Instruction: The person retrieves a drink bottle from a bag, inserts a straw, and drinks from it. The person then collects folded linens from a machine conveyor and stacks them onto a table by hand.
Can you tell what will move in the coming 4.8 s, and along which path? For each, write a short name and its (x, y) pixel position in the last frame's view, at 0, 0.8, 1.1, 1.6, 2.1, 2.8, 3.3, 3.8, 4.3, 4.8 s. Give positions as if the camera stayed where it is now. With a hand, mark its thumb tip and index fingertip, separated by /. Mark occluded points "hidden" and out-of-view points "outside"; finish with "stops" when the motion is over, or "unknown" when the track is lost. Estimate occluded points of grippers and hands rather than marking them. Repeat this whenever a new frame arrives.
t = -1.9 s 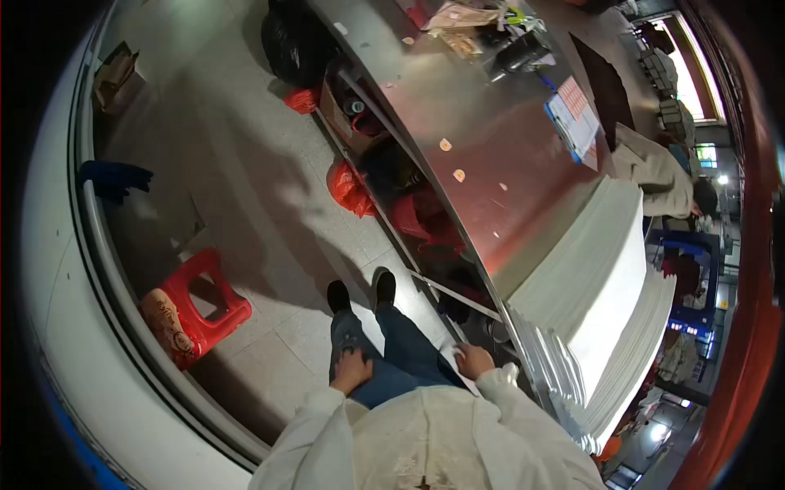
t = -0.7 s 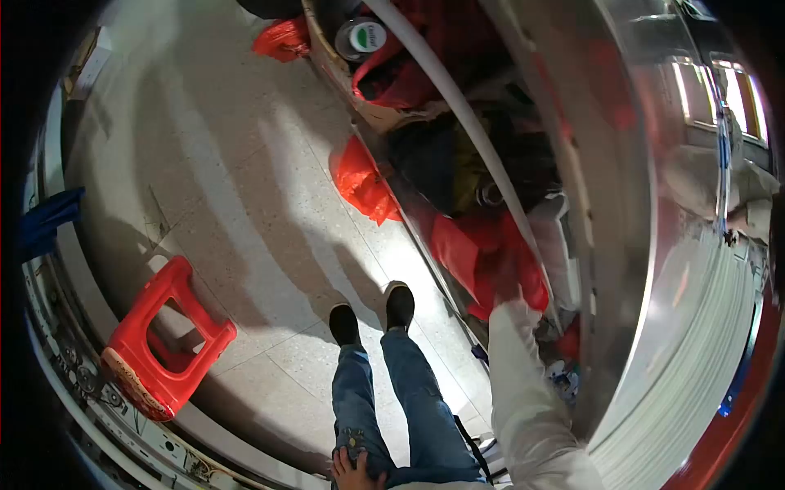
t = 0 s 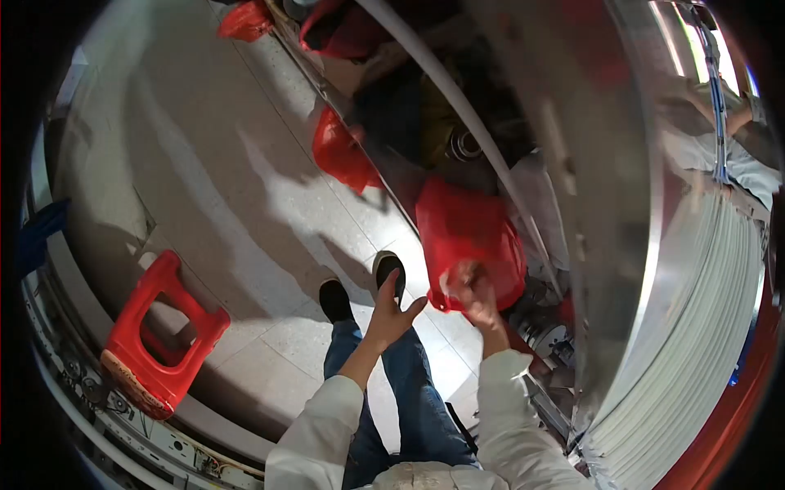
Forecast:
red fabric bag: (469, 243) (492, 252) (486, 258) (481, 247) (461, 254) (471, 249) (474, 257) (483, 435) stops
small drink bottle with red foil lid: (464, 279) hidden hidden (421, 261) (412, 253) (414, 250) (425, 297) (374, 439) hidden hidden
left hand: (424, 300)/(397, 271) (439, 329)/(445, 286) (422, 297)/(425, 286) (423, 270)/(424, 242) (415, 261)/(415, 229) (419, 260)/(423, 226) (440, 311)/(436, 272) (401, 449)/(406, 405) unknown
right hand: (461, 287)/(461, 272) (435, 285)/(436, 267) (453, 268)/(441, 257) (453, 210)/(448, 200) (438, 209)/(436, 204) (434, 212)/(433, 211) (486, 235)/(481, 236) (406, 401)/(393, 393) unknown

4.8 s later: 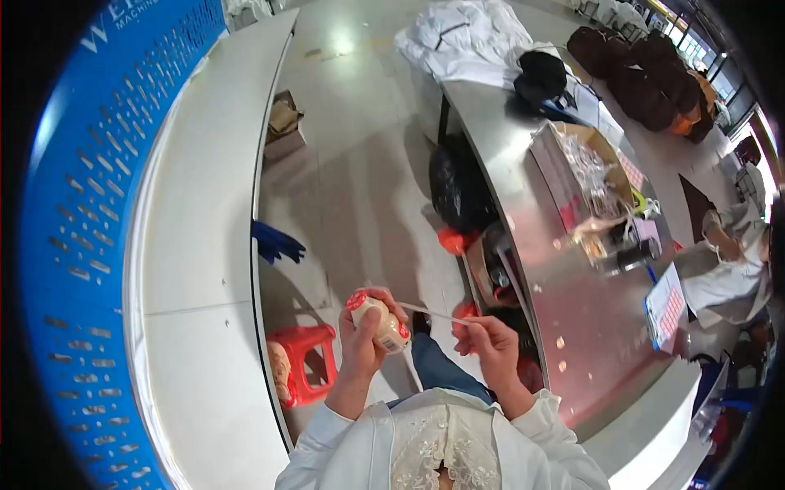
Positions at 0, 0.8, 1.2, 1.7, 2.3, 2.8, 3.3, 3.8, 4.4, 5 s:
small drink bottle with red foil lid: (378, 321) (310, 62) (313, 30) outside outside outside outside outside outside outside
thin drinking straw: (435, 314) (334, 27) (316, 7) outside outside hidden hidden hidden hidden hidden
left hand: (374, 312)/(384, 299) (323, 61)/(315, 56) (322, 29)/(316, 24) outside outside outside outside outside outside (536, 6)/(545, 10)
right hand: (474, 326)/(464, 324) (351, 15)/(352, 16) (322, 4)/(322, 2) outside outside outside outside outside outside outside

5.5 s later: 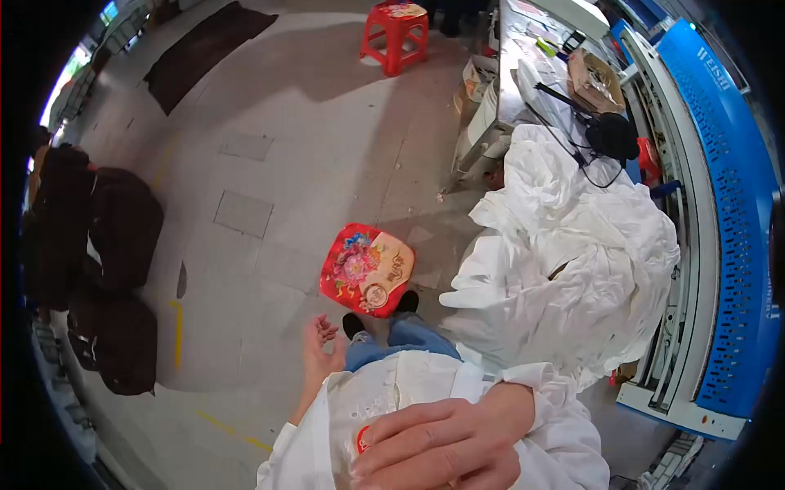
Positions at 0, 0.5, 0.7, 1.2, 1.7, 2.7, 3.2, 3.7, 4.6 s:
small drink bottle with red foil lid: (378, 453) (546, 296) (561, 225) (488, 76) (507, 85) (625, 473) (624, 488) (687, 396) (727, 265)
red plastic stool with floral seat: (367, 269) (388, 228) (408, 194) (398, 177) (398, 177) (398, 177) (398, 177) (398, 177) hidden
left hand: (340, 336)/(324, 316) (439, 235)/(447, 230) (456, 187)/(451, 168) (446, 99)/(447, 102) (485, 84)/(485, 86) (546, 423)/(545, 415) (633, 488)/(630, 489) (707, 399)/(715, 388) (740, 266)/(742, 251)
right hand: outside (691, 272)/(685, 246) (679, 155)/(668, 132) outside (516, 35)/(517, 34) outside/(647, 485) outside (625, 427)/(629, 426) (690, 275)/(687, 272)

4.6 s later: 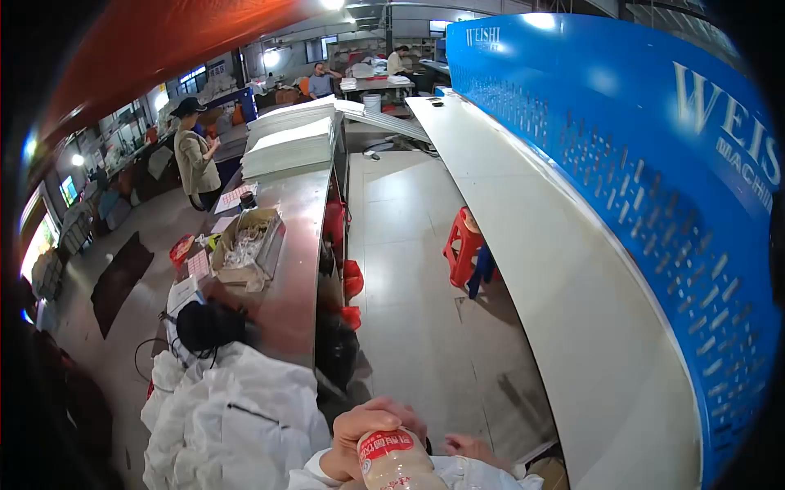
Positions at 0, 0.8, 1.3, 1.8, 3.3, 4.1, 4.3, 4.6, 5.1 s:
small drink bottle with red foil lid: (395, 462) (413, 153) (392, 116) (395, 95) (419, 94) hidden hidden hidden hidden
stack of folded white linens: (307, 108) (307, 108) (307, 108) (307, 108) (307, 108) (328, 103) (322, 112) stops
left hand: (380, 486)/(392, 419) (411, 126)/(407, 119) (390, 97)/(392, 97) (396, 85)/(396, 83) (361, 98)/(361, 99) (327, 103)/(325, 105) (321, 100)/(319, 101) (311, 104)/(306, 104) (315, 109)/(315, 115)
right hand: (447, 446)/(447, 439) (426, 157)/(424, 153) (395, 92)/(395, 86) (395, 78)/(397, 74) (413, 99)/(417, 97) (337, 98)/(336, 95) (329, 102)/(328, 99) (325, 106)/(325, 108) (317, 103)/(314, 105)

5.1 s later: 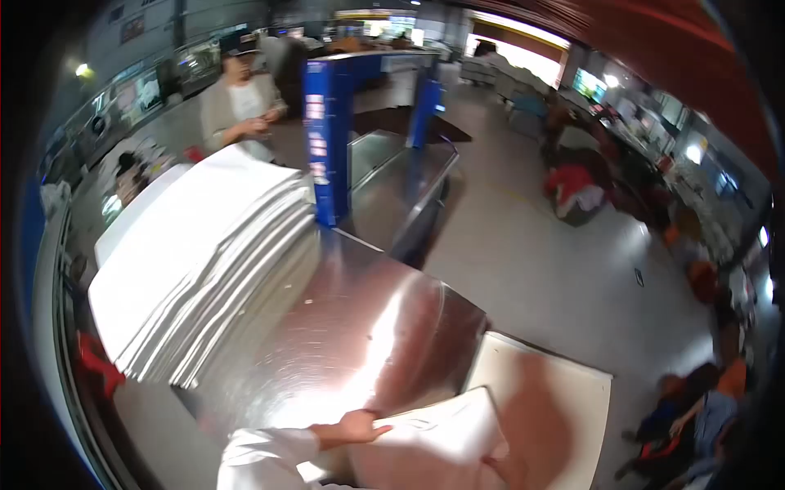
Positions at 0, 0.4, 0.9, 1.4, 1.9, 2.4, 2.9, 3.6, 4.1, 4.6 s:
stack of folded white linens: (423, 447) (354, 425) (314, 388) (312, 396) (323, 398) (306, 397) (328, 387) stops
folded white linen: hidden hidden hidden hidden hidden (332, 409) (325, 401) (320, 401) (262, 380) (168, 253)
left hand: (390, 431)/(372, 423) (253, 465)/(255, 465) (211, 417)/(206, 403) (222, 464)/(219, 455) (225, 443)/(223, 437) (180, 450)/(196, 444) (193, 445)/(201, 441) (188, 450)/(198, 443) (129, 398)/(145, 400) (93, 280)/(99, 280)
right hand: (476, 461)/(506, 445) (288, 403)/(304, 383) (264, 438)/(273, 423) (335, 485)/(353, 481) (337, 485)/(361, 486) (378, 465)/(376, 466) (367, 446)/(383, 450) (398, 409)/(403, 418) (267, 303)/(270, 290) (159, 132)/(168, 127)

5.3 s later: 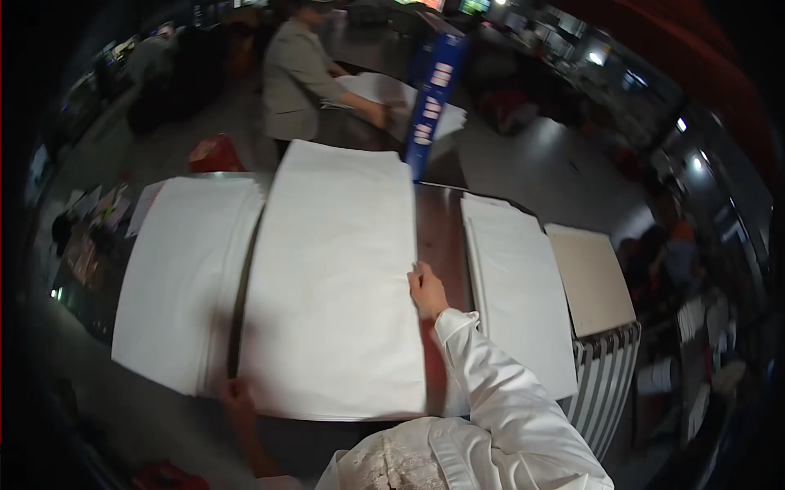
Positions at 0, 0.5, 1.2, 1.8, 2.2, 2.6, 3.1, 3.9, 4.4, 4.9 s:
small bundle of folded white linens: hidden hidden hidden (552, 297) (515, 347) (393, 368) (160, 244) (148, 280) (143, 291) (169, 304)
left hand: (235, 379)/(241, 388) (452, 414)/(447, 409) (550, 375)/(544, 373) (609, 384)/(596, 386) outside outside (88, 394)/(91, 389) (101, 336)/(105, 343) (112, 345)/(115, 346) (309, 457)/(310, 456)
right hand: (415, 277)/(424, 265) (567, 359)/(575, 353) (573, 351)/(570, 353) (562, 324)/(563, 323) (561, 354)/(561, 339) (480, 389)/(483, 367) (208, 198)/(222, 189) (196, 299)/(214, 295) (205, 386)/(229, 375) (402, 488)/(414, 478)

